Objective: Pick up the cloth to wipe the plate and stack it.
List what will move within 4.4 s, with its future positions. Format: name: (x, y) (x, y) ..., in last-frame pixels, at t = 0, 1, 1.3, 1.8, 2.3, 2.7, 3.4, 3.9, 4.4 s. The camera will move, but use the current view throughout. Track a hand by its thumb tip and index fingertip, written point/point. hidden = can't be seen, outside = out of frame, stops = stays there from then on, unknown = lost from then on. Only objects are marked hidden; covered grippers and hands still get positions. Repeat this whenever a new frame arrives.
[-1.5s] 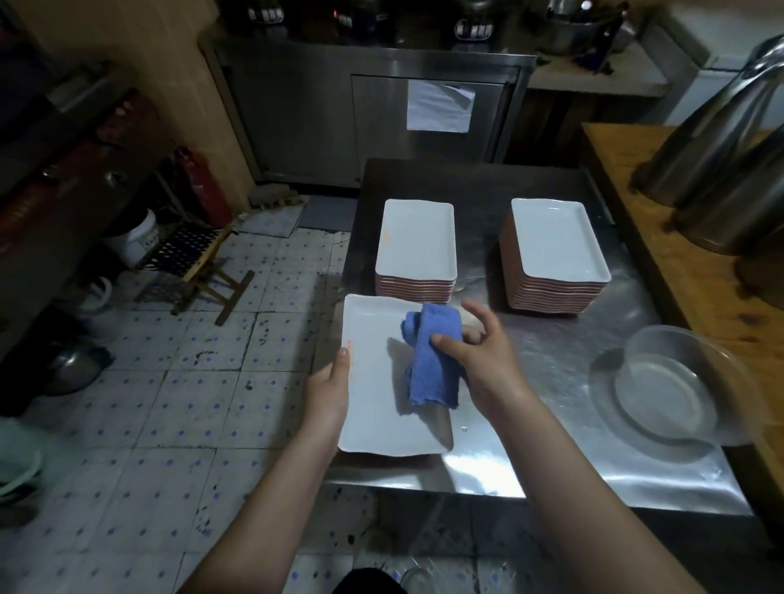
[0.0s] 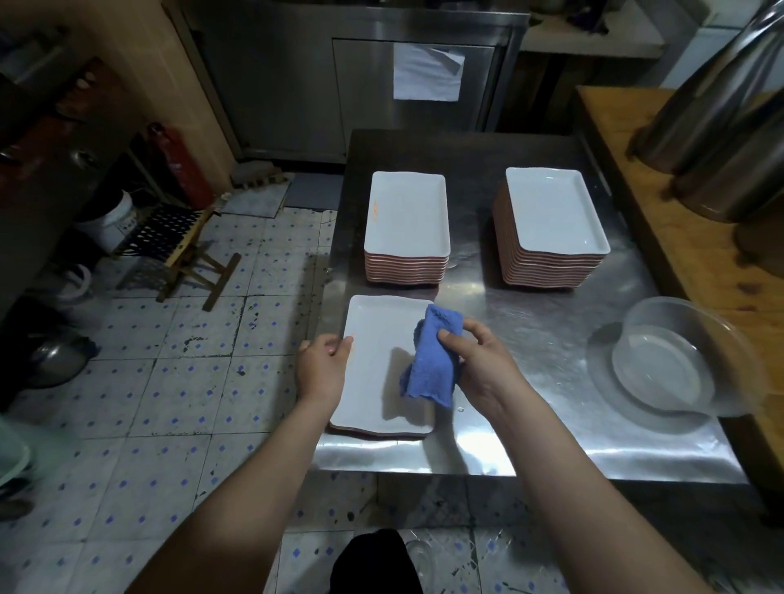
blue cloth: (434, 356) (435, 245) (451, 244) (455, 228) (429, 293) (433, 276) (400, 199) (370, 196) (397, 182)
white rectangular plate: (386, 364) (390, 383) stops
white rectangular plate: (408, 213) (401, 200) (388, 192) (387, 189) (460, 231) (507, 284) (412, 226) (380, 217) (371, 195)
left hand: (345, 336)/(341, 342) (376, 222)/(370, 224) (359, 206)/(361, 212) (355, 201)/(352, 201) (393, 231)/(413, 234) (420, 266)/(443, 262) (359, 221)/(384, 233) (343, 207)/(365, 214) (336, 199)/(357, 210)
right hand: (435, 332)/(440, 321) (430, 228)/(436, 227) (449, 225)/(454, 227) (454, 200)/(457, 196) (432, 257)/(440, 210) (432, 246)/(426, 200) (407, 180)/(403, 138) (370, 172)/(362, 131) (403, 164)/(410, 125)

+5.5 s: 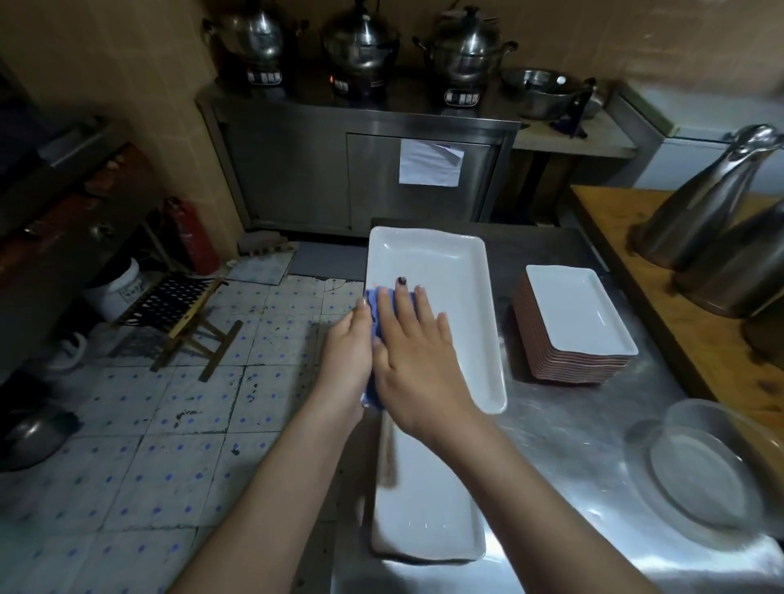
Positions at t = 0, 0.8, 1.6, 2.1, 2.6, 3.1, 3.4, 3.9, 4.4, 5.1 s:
blue cloth: (374, 343) (411, 342) (459, 311) (449, 352) (458, 371) (474, 431) (493, 454) (494, 467) (488, 471) (493, 344)
white rectangular plate: (432, 318) (427, 327) (440, 344) (429, 352) (429, 380) (433, 432) (426, 444) (417, 451) (415, 457) (418, 479)
left hand: (364, 294)/(392, 308) (375, 300)/(401, 316) (393, 307)/(416, 325) (382, 319)/(404, 338) (382, 354)/(405, 366) (390, 418)/(413, 435) (394, 437)/(410, 442) (389, 450)/(395, 463) (385, 459)/(379, 467) (396, 318)/(399, 316)
right hand: (378, 328)/(383, 277) (402, 347)/(413, 297) (468, 301)/(483, 267) (453, 347)/(460, 324) (471, 341)/(465, 324) (474, 416)/(481, 398) (502, 428)/(489, 436) (495, 443)/(493, 452) (487, 447)/(486, 451) (490, 323)/(493, 331)

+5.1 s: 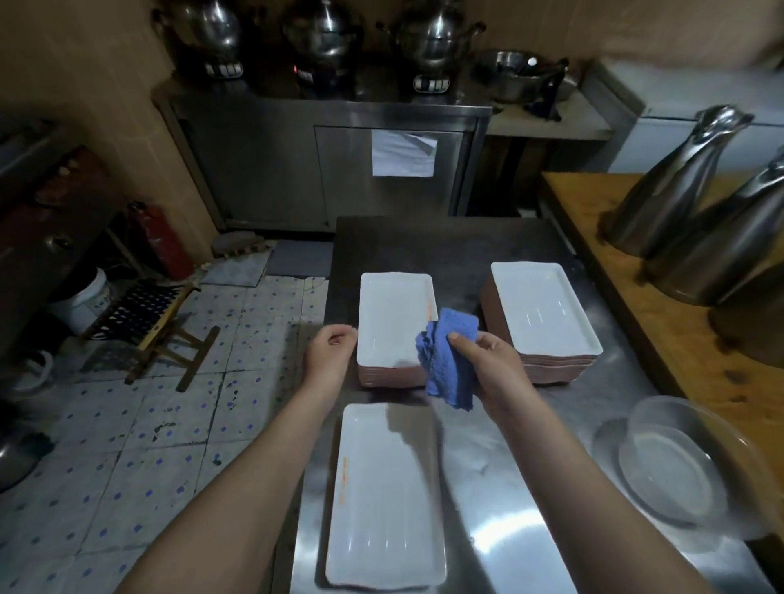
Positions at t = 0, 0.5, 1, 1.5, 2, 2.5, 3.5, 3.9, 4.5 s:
blue cloth: (450, 358) (436, 342) (451, 332) (403, 354) (421, 406) (450, 375) (449, 302) (415, 323) (416, 363)
white rectangular plate: (397, 318) (395, 325) (392, 319) (409, 324) (464, 368) (511, 414) (470, 364) (477, 364) (457, 352)
left hand: (351, 333)/(354, 330) (371, 325)/(358, 316) (356, 306)/(359, 303) (372, 310)/(366, 307) (403, 343)/(432, 353) (436, 370)/(459, 366) (405, 330)/(433, 348) (415, 319)/(433, 321) (392, 333)/(428, 338)
right hand: (446, 336)/(450, 343) (433, 324)/(437, 329) (452, 313)/(455, 321) (400, 327)/(407, 316) (419, 394)/(411, 340) (454, 395)/(443, 340) (455, 309)/(454, 266) (422, 326)/(411, 277) (416, 384)/(406, 328)

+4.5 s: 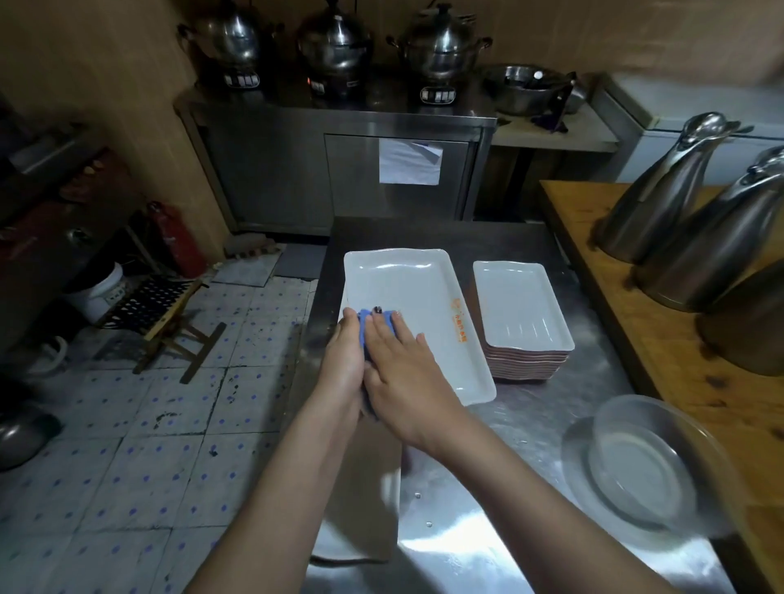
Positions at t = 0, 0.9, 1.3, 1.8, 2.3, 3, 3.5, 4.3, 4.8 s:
blue cloth: (370, 336) (376, 344) (413, 294) (414, 306) (443, 308) (432, 346) (436, 369) (423, 393) (395, 428)
white rectangular plate: (412, 328) (421, 347) (431, 350) (423, 364) (439, 362) (426, 355) (422, 353) (385, 388) (350, 461)
left hand: (352, 308)/(387, 316) (354, 308)/(384, 325) (373, 310)/(394, 324) (365, 329)/(385, 343) (382, 323)/(406, 345) (368, 321)/(397, 341) (367, 323)/(390, 334) (328, 362)/(352, 380) (306, 435)/(305, 458)
right hand: (367, 354)/(364, 304) (379, 362)/(375, 314) (423, 296)/(422, 257) (421, 316)/(418, 275) (448, 328)/(453, 282) (432, 360)/(440, 315) (447, 339)/(461, 329) (412, 371)/(413, 370) (385, 409)/(388, 411)

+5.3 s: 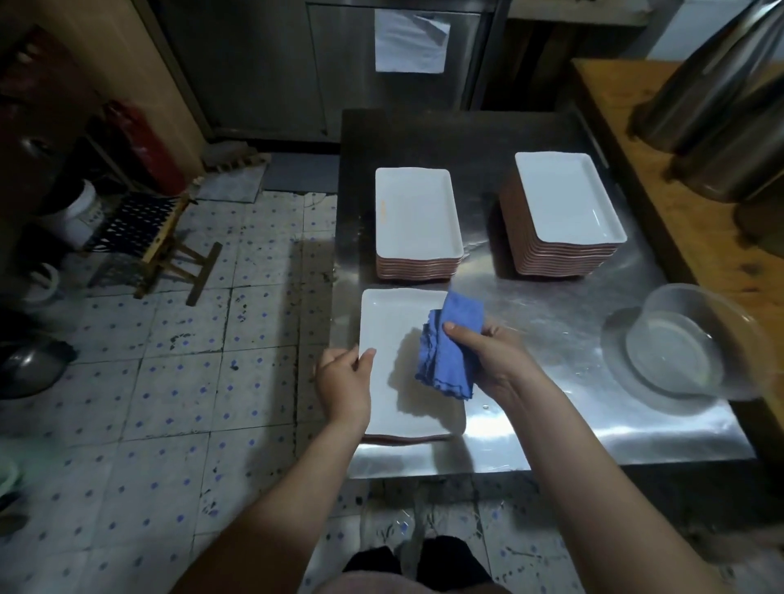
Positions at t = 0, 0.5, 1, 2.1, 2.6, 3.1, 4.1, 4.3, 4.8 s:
blue cloth: (450, 345) (455, 333) (464, 249) (473, 229) (473, 206) (396, 239) (437, 215) (403, 231) (435, 226)
white rectangular plate: (409, 363) (406, 388) stops
white rectangular plate: (416, 213) (416, 213) (416, 213) (421, 199) (422, 194) (429, 197) (425, 226) (445, 253) (447, 257)
left hand: (368, 349)/(359, 351) (370, 325)/(342, 314) (366, 211)/(346, 197) (375, 198)/(375, 203) (381, 184)/(378, 191) (360, 182)/(391, 198) (353, 188)/(386, 214) (379, 205)/(408, 217) (381, 218)/(408, 237)
right hand: (440, 328)/(441, 325) (447, 314)/(445, 312) (454, 231)/(460, 232) (465, 211)/(467, 217) (467, 188)/(463, 188) (387, 222)/(395, 169) (446, 201)/(445, 150) (407, 235)/(397, 187) (443, 215)/(446, 172)

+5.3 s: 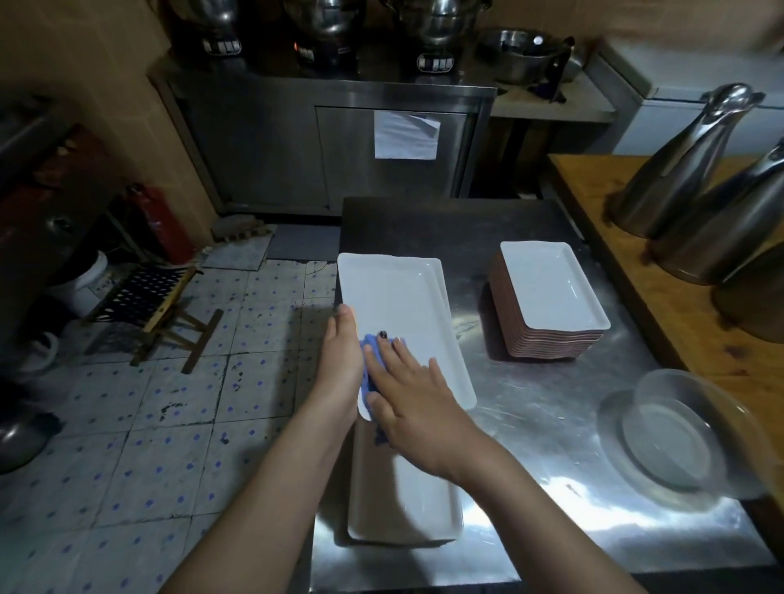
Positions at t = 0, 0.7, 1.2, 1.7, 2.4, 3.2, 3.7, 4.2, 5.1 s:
blue cloth: (374, 374) (375, 348) (444, 309) (435, 339) (419, 423) (430, 422) (447, 427) (460, 441) (446, 435)
white rectangular plate: (402, 332) (413, 346) (435, 357) (422, 360) (397, 420) (404, 427) (409, 432) (398, 456) (405, 452)
left hand: (343, 304)/(363, 308) (350, 315)/(370, 315) (368, 314)/(390, 326) (355, 318)/(381, 334) (330, 371)/(359, 385) (336, 381)/(365, 393) (345, 401)/(365, 393) (348, 422)/(367, 443) (361, 424)/(350, 417)
right hand: (370, 386)/(364, 335) (370, 373)/(371, 321) (452, 304)/(449, 264) (445, 336)/(439, 288) (424, 387)/(408, 355) (437, 392)/(447, 405) (443, 399)/(464, 407) (443, 422)/(448, 406) (433, 417)/(438, 407)

